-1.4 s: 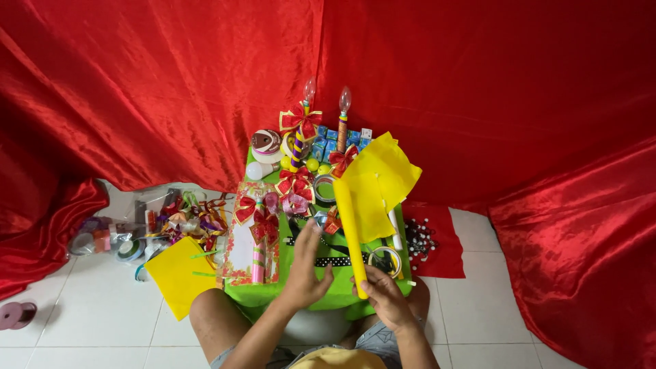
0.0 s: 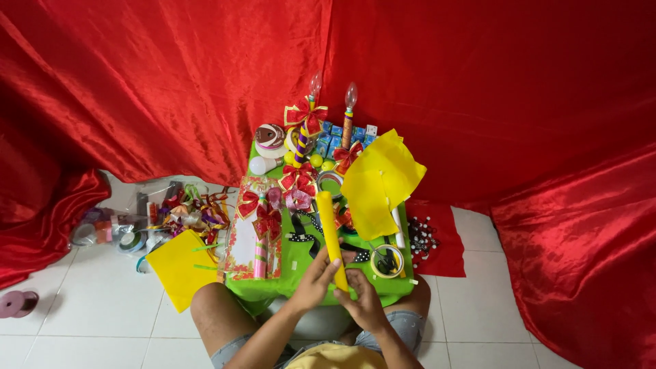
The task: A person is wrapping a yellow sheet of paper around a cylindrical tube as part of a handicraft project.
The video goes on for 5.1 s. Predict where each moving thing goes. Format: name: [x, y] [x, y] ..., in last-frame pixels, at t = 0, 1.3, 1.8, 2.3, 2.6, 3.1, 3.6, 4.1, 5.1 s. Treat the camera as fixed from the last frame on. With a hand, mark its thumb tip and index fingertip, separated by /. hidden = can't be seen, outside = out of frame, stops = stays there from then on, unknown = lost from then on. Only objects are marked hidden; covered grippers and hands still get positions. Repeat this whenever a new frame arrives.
yellow paper-wrapped tube: [332, 242] [344, 261] [335, 267] [334, 266] [335, 267] [338, 264] [336, 264] [348, 268] [347, 269]
left hand: [339, 260]/[343, 239] [341, 271]/[341, 250] [334, 267]/[340, 253] [332, 263]/[342, 254] [333, 263]/[343, 254] [339, 269]/[343, 252] [339, 270]/[345, 253] [348, 280]/[351, 260] [350, 280]/[353, 261]
right hand: [334, 290]/[338, 277] [353, 287]/[365, 262] [377, 277]/[384, 262] [375, 276]/[384, 271] [375, 277]/[381, 277] [366, 284]/[381, 267] [362, 283]/[372, 258] [368, 282]/[376, 269] [363, 276]/[370, 259]

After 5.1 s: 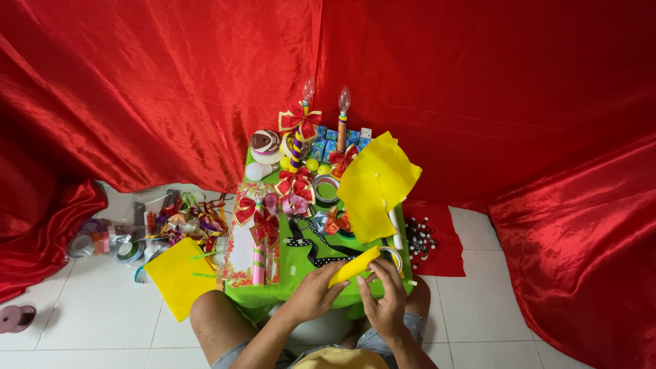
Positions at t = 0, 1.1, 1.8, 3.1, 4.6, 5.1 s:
yellow paper-wrapped tube: [344, 273] [342, 275] [344, 280] [344, 283] [361, 274] [372, 272]
left hand: [348, 283]/[350, 264] [343, 285]/[347, 266] [341, 291]/[347, 271] [348, 293]/[360, 281] unknown
right hand: [361, 279]/[367, 261] [373, 276]/[376, 259] [379, 278]/[378, 268] [345, 291]/[347, 253] [356, 304]/[355, 288] [365, 314]/[368, 311]

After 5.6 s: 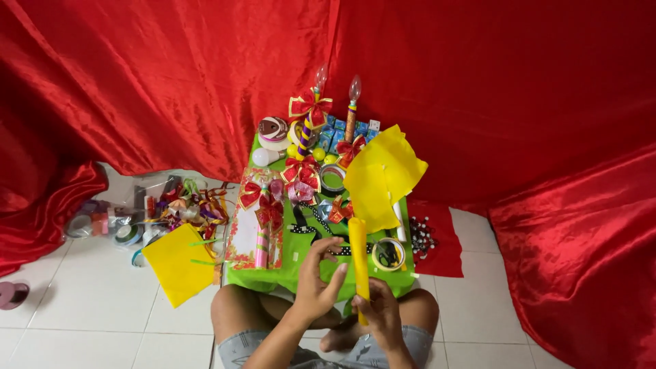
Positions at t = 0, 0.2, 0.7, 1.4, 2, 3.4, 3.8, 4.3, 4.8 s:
yellow paper-wrapped tube: [361, 271] [358, 272] [355, 270] [358, 285] [366, 288] [366, 287] [365, 285] [369, 289] [371, 291]
left hand: [343, 263]/[340, 242] [353, 262]/[346, 241] [351, 263]/[345, 243] [351, 273]/[342, 265] [363, 285]/[344, 263] [357, 276]/[350, 271] [358, 283]/[343, 266] [362, 287]/[349, 270] [363, 287]/[352, 284]
right hand: [357, 298]/[360, 284] [356, 298]/[359, 286] [356, 298]/[358, 283] [359, 305]/[362, 288] [366, 311]/[371, 292] [365, 302]/[373, 287] [365, 301]/[375, 284] [370, 301]/[379, 288] [375, 303]/[384, 290]

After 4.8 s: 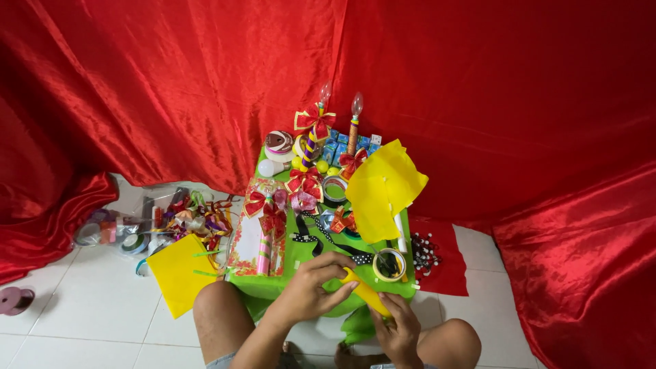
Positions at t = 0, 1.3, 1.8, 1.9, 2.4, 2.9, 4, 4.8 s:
yellow paper-wrapped tube: [367, 294] [347, 314] [342, 319] [341, 322] [331, 326] [337, 331] [335, 323] [333, 325]
left hand: [357, 285]/[347, 284] [326, 317]/[327, 308] [322, 320]/[315, 313] [318, 324]/[316, 314] [306, 329]/[300, 313] [313, 329]/[307, 325] [314, 315]/[315, 309] [308, 305]/[309, 314]
right hand: [372, 309]/[381, 296] [365, 325]/[364, 311] [355, 334]/[357, 317] [353, 337]/[354, 319] [342, 344]/[345, 323] [346, 351]/[347, 328] [343, 340]/[342, 325] [341, 341]/[340, 327]

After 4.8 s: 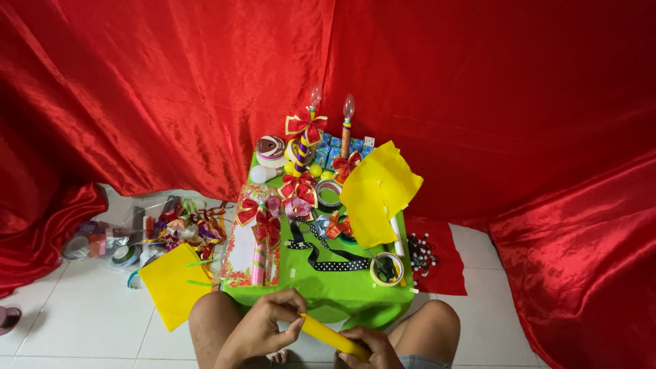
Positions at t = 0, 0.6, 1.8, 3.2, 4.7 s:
yellow paper-wrapped tube: [333, 337] [339, 322] [330, 297] [306, 261] [295, 266]
left hand: [306, 319]/[308, 328] [297, 300]/[301, 283] [331, 293]/[330, 282] [310, 264]/[302, 253] [298, 265]/[294, 252]
right hand: [342, 352]/[340, 338] [347, 341]/[348, 323] [344, 330]/[340, 307] [326, 293]/[327, 280] [334, 246]/[335, 236]

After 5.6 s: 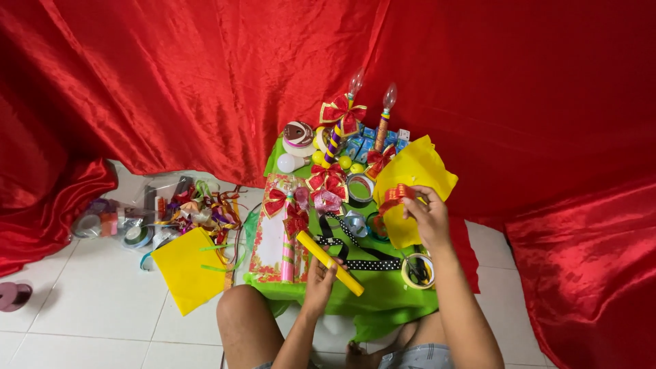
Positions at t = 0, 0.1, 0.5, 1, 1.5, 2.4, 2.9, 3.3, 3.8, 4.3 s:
yellow paper-wrapped tube: [330, 262] [331, 263] [330, 263] [332, 263] [333, 262] [349, 263] [344, 266] [346, 260] stops
red ribbon with gold print: [397, 197] [403, 196] [396, 211] [364, 192] [327, 223] stops
left hand: [334, 263]/[329, 247] [334, 263]/[329, 248] [334, 264]/[329, 249] [336, 263]/[331, 248] [340, 264]/[332, 246] [349, 265]/[347, 256] [346, 263]/[338, 262] stops
right hand: [404, 200]/[410, 191] [415, 201]/[420, 192] [412, 221]/[418, 210] [372, 212]/[379, 199] [345, 264]/[343, 243] [362, 282]/[358, 265] [354, 289]/[360, 278] [359, 282]/[357, 281] stops

